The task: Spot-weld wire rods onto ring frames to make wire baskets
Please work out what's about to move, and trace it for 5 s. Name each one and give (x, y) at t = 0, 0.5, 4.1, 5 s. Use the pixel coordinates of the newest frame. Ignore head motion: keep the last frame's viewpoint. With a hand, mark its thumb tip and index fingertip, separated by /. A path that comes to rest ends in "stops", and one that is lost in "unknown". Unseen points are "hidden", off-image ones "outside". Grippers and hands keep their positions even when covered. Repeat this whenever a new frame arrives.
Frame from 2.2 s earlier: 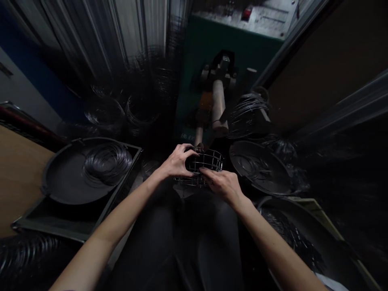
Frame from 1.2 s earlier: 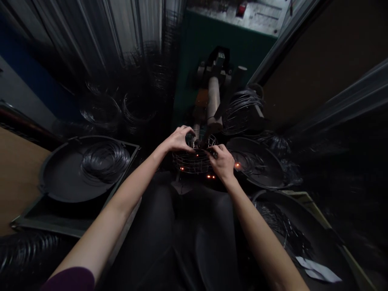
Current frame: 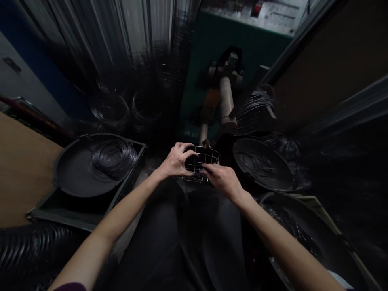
round wire basket frame with grid base: hidden hidden (180, 223) (199, 212)
left hand: (193, 174)/(197, 156) (199, 169)/(204, 151) (151, 218)/(152, 204) (182, 181)/(186, 173)
right hand: (202, 172)/(201, 166) (210, 169)/(204, 161) unknown

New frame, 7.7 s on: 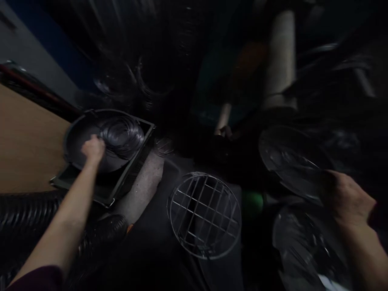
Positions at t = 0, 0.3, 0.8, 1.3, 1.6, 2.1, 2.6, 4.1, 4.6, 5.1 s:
round wire basket frame with grid base: (204, 214) (204, 214) (204, 213) (204, 209) (208, 204) (213, 210) (210, 209) hidden hidden hidden
thin wire ring: (297, 183) (211, 230) hidden hidden hidden hidden hidden hidden hidden hidden
thin wire ring: hidden (112, 142) (202, 215) hidden hidden hidden hidden hidden hidden hidden
left hand: (105, 140)/(101, 141) (81, 145)/(84, 142) (196, 178)/(199, 174) (195, 182)/(200, 174) (194, 180)/(199, 173) (191, 180)/(197, 174) (195, 188)/(198, 176) unknown
right hand: (329, 167)/(324, 173) (235, 269)/(222, 260) (249, 269)/(246, 253) (233, 244)/(239, 226) (229, 240)/(233, 228) (197, 252)/(227, 239) (246, 253)/(246, 235) (248, 257)/(267, 241) (287, 245)/(288, 243) (305, 241)/(302, 237)

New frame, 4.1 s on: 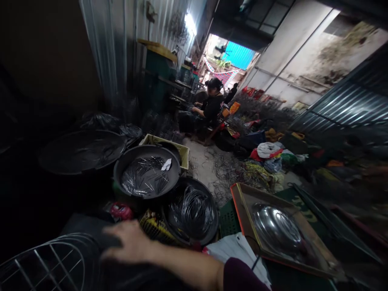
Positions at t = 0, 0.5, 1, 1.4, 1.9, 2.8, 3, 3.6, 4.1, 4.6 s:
round wire basket frame with grid base: hidden hidden hidden (54, 276) outside outside outside outside outside outside
right hand: (104, 252)/(106, 223) (141, 190)/(143, 187) (135, 182)/(135, 182) (141, 177)/(142, 178) (147, 189)/(145, 188) outside outside outside outside outside

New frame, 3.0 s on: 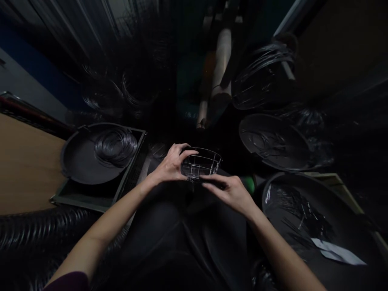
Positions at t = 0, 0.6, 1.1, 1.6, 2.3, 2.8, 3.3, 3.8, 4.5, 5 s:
round wire basket frame with grid base: (199, 165) (205, 149) (203, 142) (201, 141) (199, 133) (195, 129) (197, 156) (201, 146) (200, 144) (198, 133)
short wire rod: (201, 171) (205, 146) (203, 137) (205, 134) hidden hidden hidden hidden hidden hidden
left hand: (191, 177)/(196, 153) (191, 158)/(198, 138) (190, 153)/(198, 131) (192, 149)/(197, 128) (196, 134)/(198, 112) (181, 141)/(167, 118) (191, 164)/(194, 145) (195, 154)/(197, 135) (195, 145)/(197, 126) (197, 131)/(197, 113)
right hand: (203, 185)/(199, 177) (210, 158)/(202, 152) (206, 152)/(198, 146) (205, 149)/(200, 141) (214, 125)/(215, 127) (230, 204)/(226, 206) (200, 162)/(199, 161) (205, 154)/(201, 146) (211, 143)/(210, 143) (211, 125)/(212, 127)

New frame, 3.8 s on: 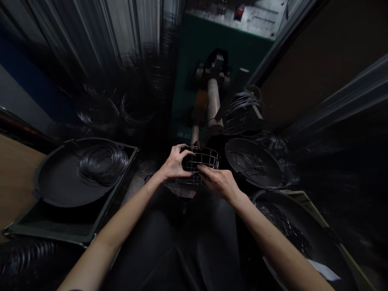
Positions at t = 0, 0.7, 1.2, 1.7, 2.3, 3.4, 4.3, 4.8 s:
round wire basket frame with grid base: (198, 166) (197, 164) (195, 154) (195, 151) (193, 144) (191, 168) (197, 177) (197, 166)
left hand: (192, 173)/(194, 155) (193, 165)/(194, 148) (194, 152)/(194, 137) (179, 161)/(170, 137) (180, 163)/(171, 133) (181, 176)/(175, 148) (190, 190)/(194, 169) (189, 174)/(194, 155)
right hand: (201, 174)/(197, 166) (207, 164)/(206, 163) (207, 148)/(207, 149) (254, 216)/(254, 221) (256, 216)/(255, 214) (272, 224)/(278, 224) (201, 192)/(198, 178) (203, 174)/(198, 167)

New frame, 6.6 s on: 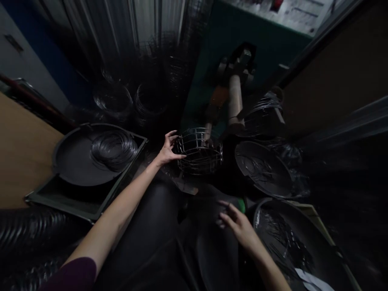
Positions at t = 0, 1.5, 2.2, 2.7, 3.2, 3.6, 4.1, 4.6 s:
round wire basket frame with grid base: (199, 151) (207, 160) (205, 154) (206, 150) (206, 147) (204, 142) (203, 140) (201, 156)
left hand: (187, 157)/(177, 132) (194, 163)/(204, 146) (198, 152)/(205, 135) (201, 147)/(205, 130) (188, 156)/(181, 131) (190, 156)/(184, 127) (189, 157)/(183, 126) (189, 162)/(182, 133)
right hand: (220, 209)/(217, 199) (211, 165)/(207, 160) (217, 149)/(219, 151) (226, 152)/(224, 150) unknown

